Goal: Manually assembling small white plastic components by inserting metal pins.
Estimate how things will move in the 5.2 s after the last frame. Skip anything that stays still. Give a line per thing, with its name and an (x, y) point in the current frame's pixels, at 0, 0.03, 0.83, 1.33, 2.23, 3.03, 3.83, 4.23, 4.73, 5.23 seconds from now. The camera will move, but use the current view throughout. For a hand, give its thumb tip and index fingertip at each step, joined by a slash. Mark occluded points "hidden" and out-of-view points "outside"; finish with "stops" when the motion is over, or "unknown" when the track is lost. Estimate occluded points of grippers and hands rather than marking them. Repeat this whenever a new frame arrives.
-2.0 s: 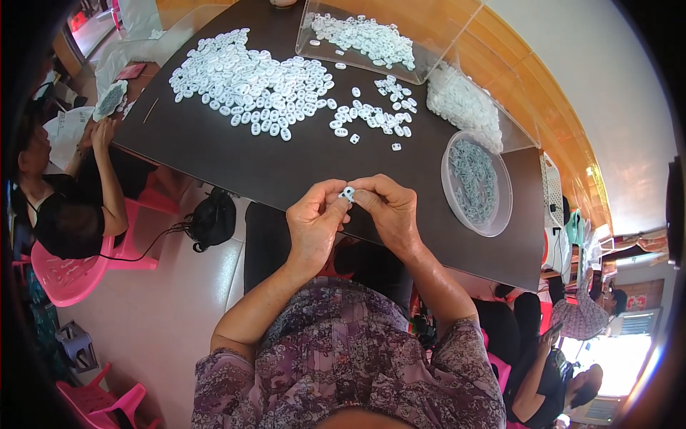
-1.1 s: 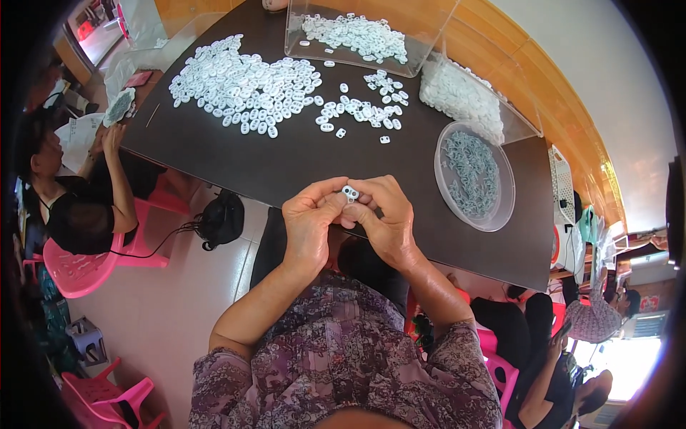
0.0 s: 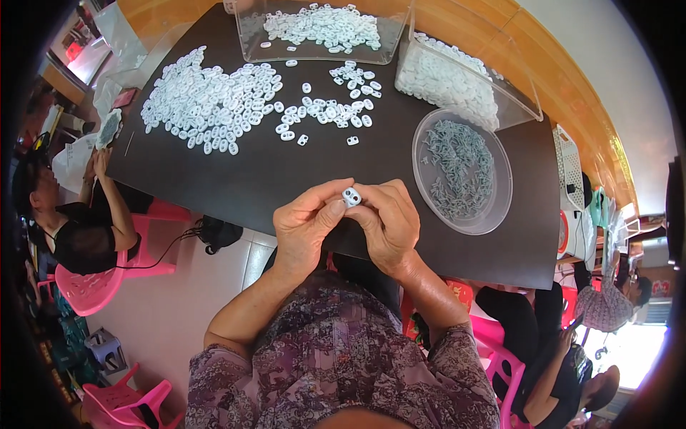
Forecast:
small white plastic slider: (350, 203) (350, 203) (305, 226) (288, 233) (282, 225) (273, 242) (280, 244) (366, 162) (483, 56) hidden
white oval plastic shell: (352, 195) (351, 196) (306, 217) (289, 225) (281, 217) (273, 236) (280, 241) (366, 160) (483, 55) hidden
small white plastic slider: (302, 139) (302, 139) (302, 139) (302, 139) (302, 139) (302, 139) (302, 139) (302, 139) (314, 148) (324, 157)
left hand: (342, 201)/(346, 181) (341, 202)/(346, 181) (299, 225)/(301, 201) (282, 231)/(284, 211) (273, 219)/(275, 200) (261, 244)/(266, 220) (270, 241)/(275, 229) (285, 168)/(286, 157) (308, 150)/(307, 151) (317, 156)/(325, 148)
right hand: (349, 208)/(357, 189) (348, 209)/(357, 190) (308, 229)/(308, 209) (287, 236)/(289, 215) (281, 230)/(284, 209) (273, 240)/(272, 223) (278, 244)/(281, 232) (377, 168)/(376, 152) (484, 58)/(487, 51) (476, 68)/(477, 57)

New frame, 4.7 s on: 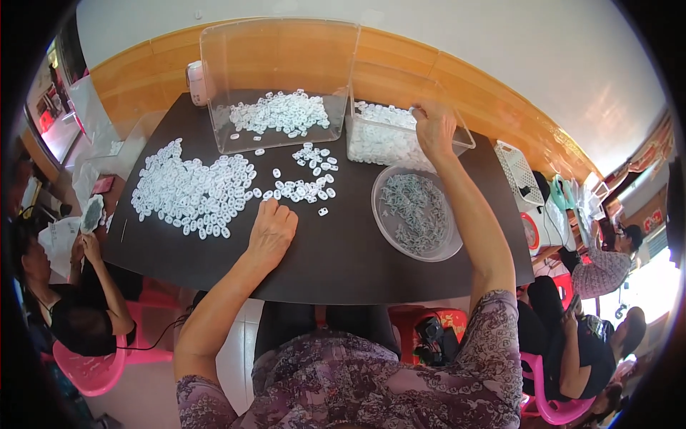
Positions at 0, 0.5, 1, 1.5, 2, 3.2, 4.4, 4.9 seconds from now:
small white plastic slider: (293, 223) (303, 228) (321, 254) (302, 270) (304, 278) (304, 277) (302, 266) (287, 267)
small metal spring pin: hidden hidden hidden hidden hidden (393, 208) (321, 267) (297, 268)
left hand: (288, 225)/(288, 226) (296, 229)/(302, 221) (320, 251)/(317, 239) (303, 273)/(303, 264) (304, 280)/(306, 277) (304, 276)/(304, 275) (301, 265)/(304, 265) (287, 266)/(290, 265)
right hand: (414, 112)/(416, 105) (407, 125)/(406, 116) (338, 255)/(335, 249) (309, 271)/(308, 272) (390, 228)/(390, 225) (400, 213)/(397, 208) (329, 268)/(332, 263) (305, 271)/(305, 269)

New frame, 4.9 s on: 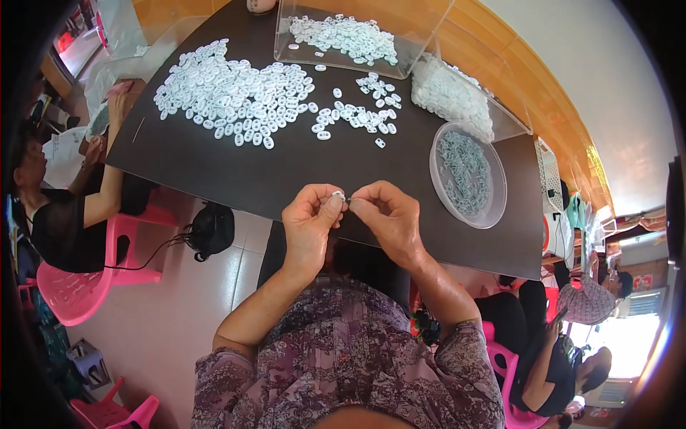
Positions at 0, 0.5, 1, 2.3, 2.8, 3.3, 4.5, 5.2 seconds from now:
small white plastic slider: (339, 195) (340, 200) (338, 202) (331, 198) (325, 193) (321, 189) (333, 199) (330, 200)
white oval plastic shell: (324, 135) (324, 135) (324, 135) (324, 135) (324, 135) (322, 138) (341, 188) (331, 195)
small metal spring pin: (347, 199) (346, 202) (344, 202) (335, 200) (332, 190) (327, 186) (337, 195) hidden
left hand: (338, 195)/(341, 194) (340, 200)/(343, 198) (339, 204)/(336, 200) (330, 196)/(332, 195) (322, 194)/(328, 192) (316, 188)/(322, 186) (332, 200)/(335, 191) (329, 202)/(330, 184)
right hand: (356, 204)/(356, 202) (355, 205)/(356, 201) (350, 207)/(352, 203) (342, 193)/(338, 199) (343, 185)/(340, 185) (329, 138)/(332, 133) (350, 186)/(346, 178) (342, 193)/(337, 188)

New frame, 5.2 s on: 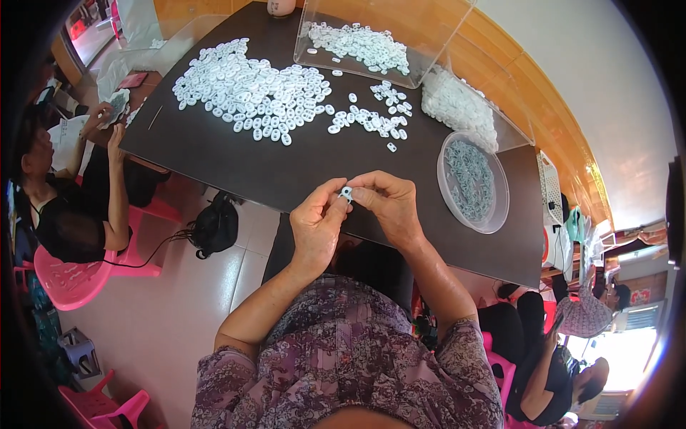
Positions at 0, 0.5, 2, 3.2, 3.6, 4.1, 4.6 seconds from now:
small white plastic slider: (344, 197) (347, 198) (342, 206) (339, 216) (341, 218) (354, 200) hidden
white oval plastic shell: (346, 192) (349, 193) (341, 199) (339, 209) (341, 213) (355, 195) hidden
left hand: (343, 199)/(345, 182) (343, 197)/(347, 182) (332, 202)/(339, 191) (328, 213)/(336, 201) (333, 214)/(339, 208) (342, 199)/(349, 191) (388, 156)/(391, 151)
right hand: (356, 191)/(351, 186) (352, 205)/(352, 190) (343, 210)/(347, 195) (332, 219)/(347, 201) (335, 219)/(347, 203) (355, 201)/(363, 190) (483, 93)/(486, 90)

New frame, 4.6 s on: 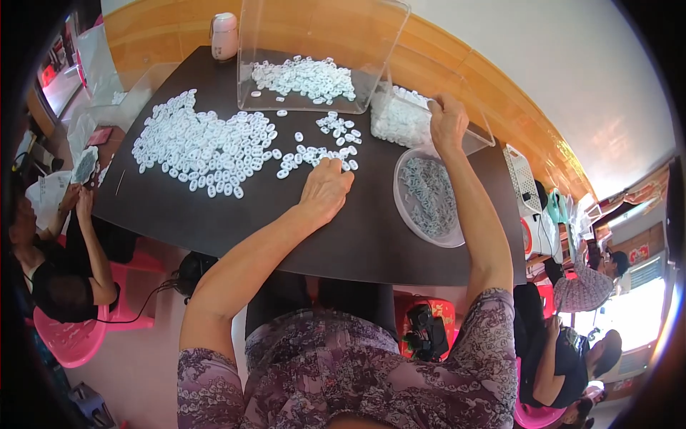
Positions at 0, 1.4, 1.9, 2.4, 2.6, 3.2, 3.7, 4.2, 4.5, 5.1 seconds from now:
small white plastic slider: hidden (323, 230) (323, 235) (315, 244) (313, 244) (305, 246) (297, 243) (299, 243) (300, 245) (293, 241)
small metal spring pin: hidden hidden (350, 232) (323, 244) (322, 244) (310, 244) (304, 242) (306, 242) (307, 243) (301, 240)
left hand: (342, 187)/(344, 181) (322, 230)/(325, 228) (323, 233)/(327, 228) (314, 240)/(319, 240) (312, 241)/(318, 240) (306, 244)/(312, 244) (297, 240)/(303, 239) (300, 241)/(304, 239) (303, 244)/(306, 243) (295, 241)/(300, 240)
right hand: (430, 103)/(433, 98) (419, 194)/(419, 194) (357, 236)/(357, 227) (330, 246)/(330, 234) (329, 247)/(329, 235) (314, 246)/(315, 239) (311, 242)/(309, 235) (311, 243)/(311, 231) (312, 244)/(311, 231) (308, 241)/(309, 239)

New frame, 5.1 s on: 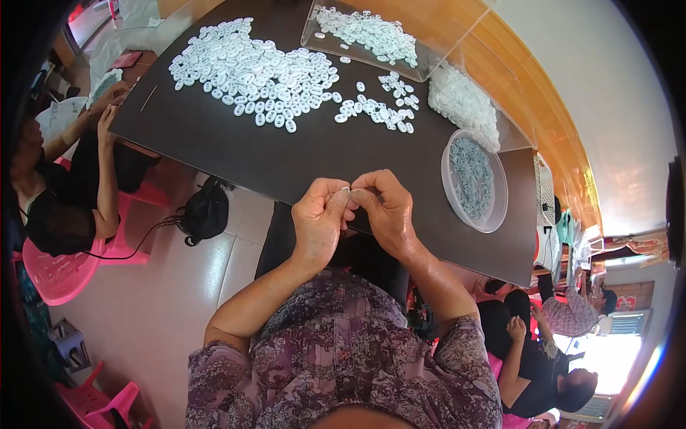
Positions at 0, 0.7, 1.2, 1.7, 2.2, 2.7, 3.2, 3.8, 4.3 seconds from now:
small white plastic slider: (346, 190) (344, 187) (341, 187) (337, 183) (325, 173) (330, 178) (345, 189) stops
white oval plastic shell: (341, 118) (341, 118) (341, 118) (341, 118) (341, 117) (354, 155) (359, 179) (350, 182) (348, 185)
small metal spring pin: (350, 191) (348, 188) (343, 183) (337, 178) (332, 173) (338, 179) (352, 187) (346, 188) hidden
left hand: (345, 190)/(349, 191) (342, 187)/(347, 186) (339, 188)/(345, 187) (334, 184)/(340, 185) (321, 170)/(325, 170) (327, 175)/(331, 172) (345, 189)/(348, 182) (341, 190)/(344, 186) unknown
right hand: (357, 193)/(359, 191) (357, 189)/(355, 187) (352, 190)/(354, 190) (348, 187)/(350, 187) (349, 121)/(342, 114) (361, 154)/(354, 148) (369, 180)/(363, 173) (358, 184)/(355, 176) (356, 187)/(354, 179)

